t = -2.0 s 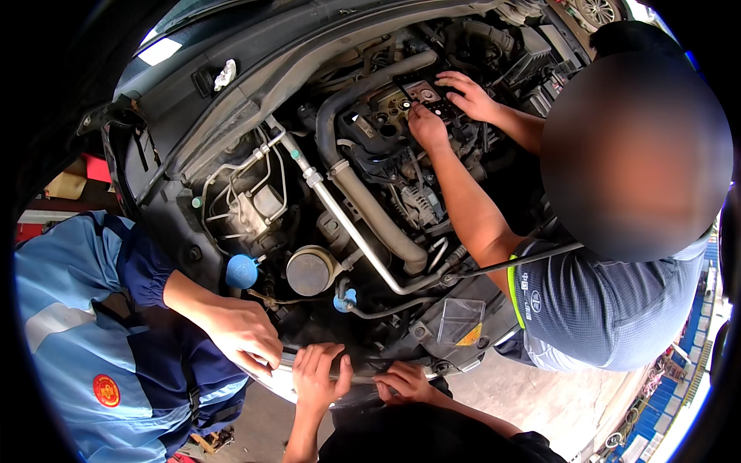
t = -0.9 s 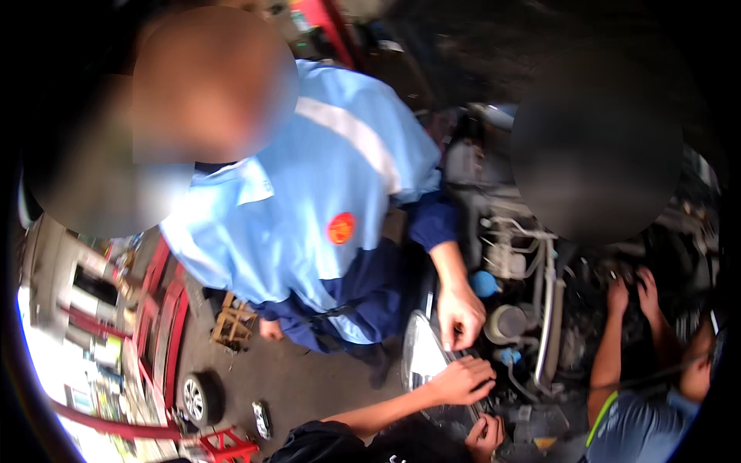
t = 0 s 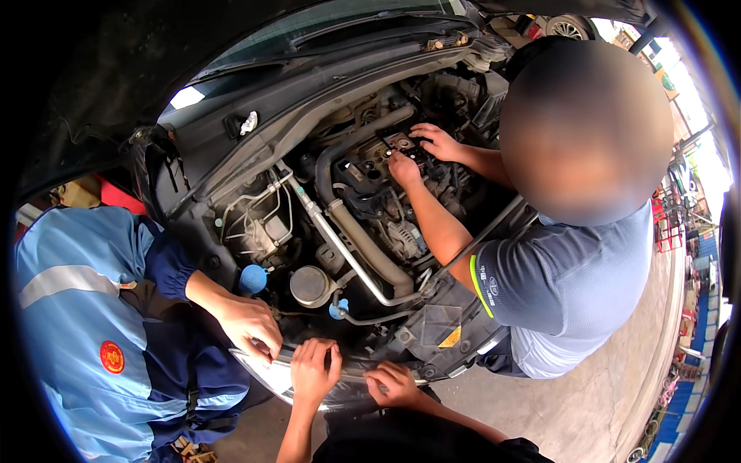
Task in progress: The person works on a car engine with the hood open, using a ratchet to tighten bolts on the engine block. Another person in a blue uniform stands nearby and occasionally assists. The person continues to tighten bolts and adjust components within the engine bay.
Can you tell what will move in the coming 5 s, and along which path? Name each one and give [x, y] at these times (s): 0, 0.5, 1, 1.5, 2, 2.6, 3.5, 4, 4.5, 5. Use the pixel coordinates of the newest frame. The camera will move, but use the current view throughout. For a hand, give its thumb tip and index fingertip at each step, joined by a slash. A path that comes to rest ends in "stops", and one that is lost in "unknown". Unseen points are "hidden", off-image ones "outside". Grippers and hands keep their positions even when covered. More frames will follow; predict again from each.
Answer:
left hand: [335, 348]/[332, 347] [336, 348]/[334, 349] [340, 351]/[337, 351] [346, 348]/[337, 348] [360, 308]/[350, 307] [356, 322]/[346, 309] [341, 345]/[340, 337] stops
right hand: [370, 378]/[371, 377] [370, 382]/[371, 376] [372, 386]/[373, 378] [374, 368]/[372, 364] [377, 329]/[382, 324] [381, 337]/[380, 336] [371, 366]/[374, 364] [371, 369]/[374, 366] stops

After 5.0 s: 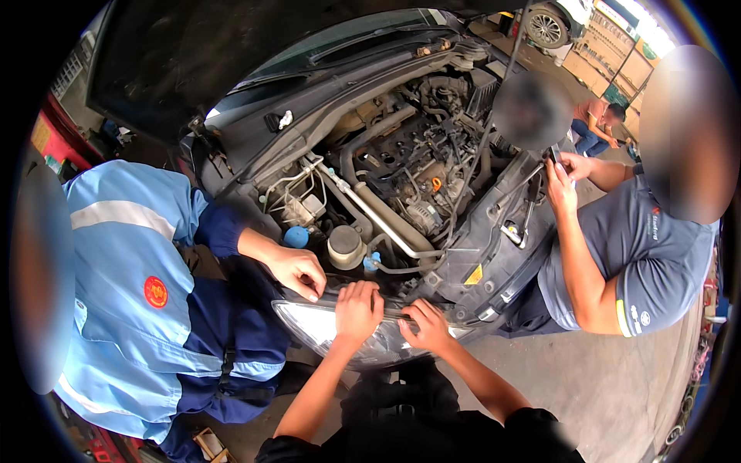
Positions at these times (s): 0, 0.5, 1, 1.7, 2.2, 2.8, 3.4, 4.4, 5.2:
black ignition coil: hidden hidden hidden [431, 161] [434, 164] [425, 160] [415, 127] [424, 115] [425, 114]
left hand: [376, 293]/[375, 290] [368, 294]/[367, 290] [364, 294]/[364, 291] [370, 303]/[370, 299] [376, 311]/[374, 305] stops
right hand: [401, 320]/[406, 315] [398, 320]/[401, 315] [409, 325]/[409, 319] [440, 152]/[444, 164] [441, 151]/[446, 158] [432, 155]/[439, 161] [420, 141]/[426, 126] [421, 120]/[431, 119] [427, 117]/[434, 114]

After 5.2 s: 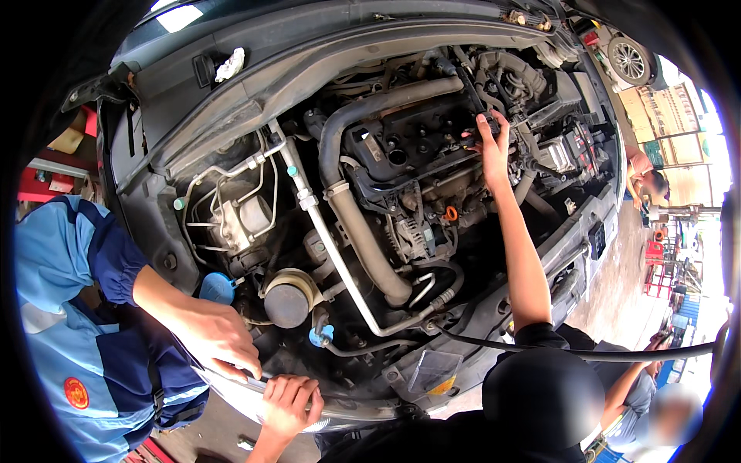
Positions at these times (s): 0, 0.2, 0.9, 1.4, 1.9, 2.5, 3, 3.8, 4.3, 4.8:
black ignition coil: [478, 106] [465, 111] [429, 126] [406, 120] [412, 118] [408, 112] [411, 119] [407, 128] stops
left hand: [313, 391]/[314, 386] [313, 391]/[314, 386] [315, 393]/[315, 387] [314, 397]/[316, 390] [314, 402]/[316, 392] [376, 336]/[378, 321] [399, 136]/[395, 128] [390, 122]/[388, 113] [399, 131]/[389, 117] [399, 132]/[394, 117]
right hand: [480, 116]/[488, 111] [463, 124]/[473, 110] [424, 137]/[426, 121] [401, 129]/[407, 105] [411, 131]/[410, 119] [406, 125]/[405, 102] [412, 133]/[416, 107] [398, 141]/[395, 114] [410, 139]/[398, 114] [417, 143]/[406, 120]

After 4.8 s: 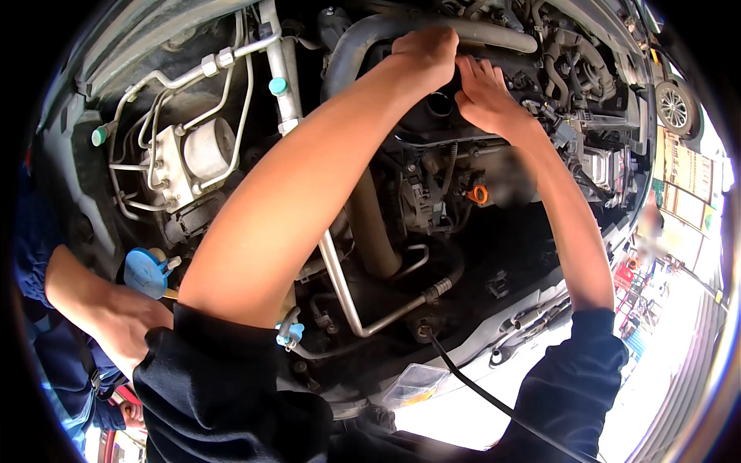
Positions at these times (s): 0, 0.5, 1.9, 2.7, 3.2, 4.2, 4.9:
black ignition coil: hidden hidden [569, 135] [565, 119] [540, 71] [530, 74] [517, 67]
left hand: [446, 71]/[444, 51] [439, 69]/[440, 51] [449, 66]/[449, 62] [445, 72]/[450, 69] [445, 73]/[449, 68] [489, 66]/[504, 62] [473, 73]/[480, 68]
right hand: [463, 93]/[457, 60] [453, 89]/[453, 60] [562, 136]/[574, 123] [568, 92]/[567, 106] [566, 79]/[557, 77] [558, 77]/[557, 71] [526, 72]/[544, 64]

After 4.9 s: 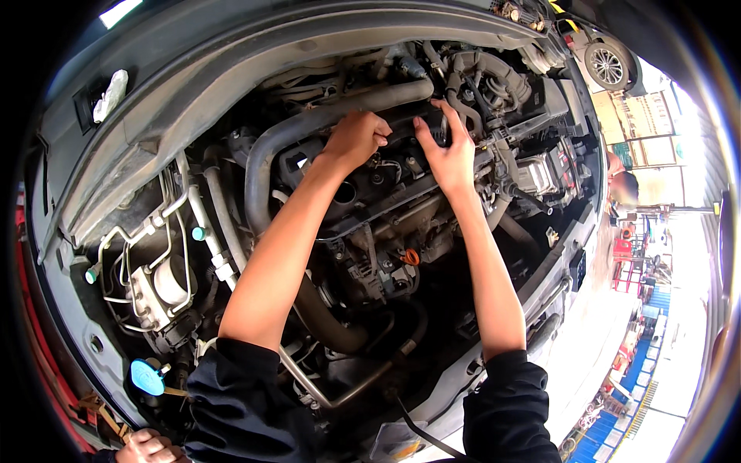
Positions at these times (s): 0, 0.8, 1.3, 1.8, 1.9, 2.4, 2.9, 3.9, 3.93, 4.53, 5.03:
black ignition coil: [415, 119] [393, 116] [398, 124] [400, 126] [395, 130] [388, 124] [380, 140] [380, 153] [380, 153] hidden hidden
left hand: [380, 141]/[385, 133] [360, 142]/[362, 138] [370, 152]/[379, 145] [373, 146]/[383, 141] [374, 148]/[384, 141] [358, 126]/[372, 118] [357, 147]/[365, 135] [369, 145]/[362, 140] [371, 145]/[362, 141] [388, 174]/[366, 158] [401, 282]/[388, 262]
right hand: [420, 123]/[437, 105] [409, 114]/[408, 111] [408, 116]/[405, 113] [405, 119]/[407, 115] [405, 122]/[407, 117] [380, 123]/[391, 120] [381, 136]/[390, 128] [386, 168]/[391, 164] [387, 167]/[392, 164] [406, 154]/[400, 144] [489, 166]/[484, 156]

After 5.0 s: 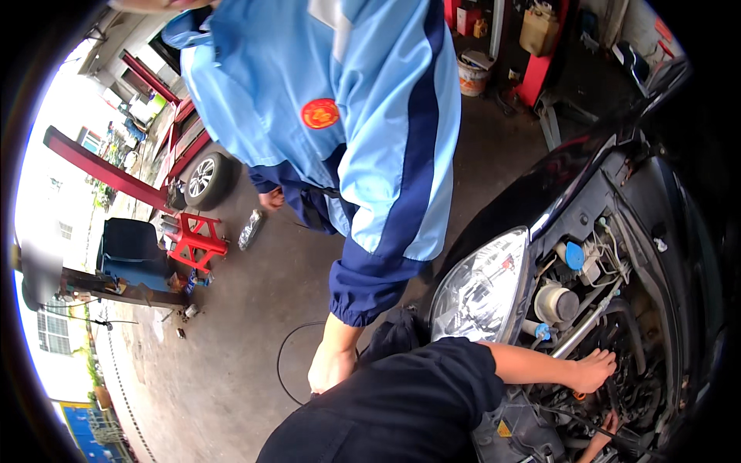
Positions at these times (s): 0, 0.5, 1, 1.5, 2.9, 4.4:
black ignition coil: hidden hidden hidden hidden [626, 394] [625, 364]
left hand: [597, 381]/[607, 370] [501, 356]/[514, 351] [406, 383]/[414, 387] [469, 442]/[476, 448] [511, 454]/[528, 437] [621, 353]/[623, 353]
right hand: [611, 415]/[613, 412] [573, 451]/[577, 449] outside [353, 454]/[347, 451] [624, 392]/[630, 397] [623, 370]/[635, 357]

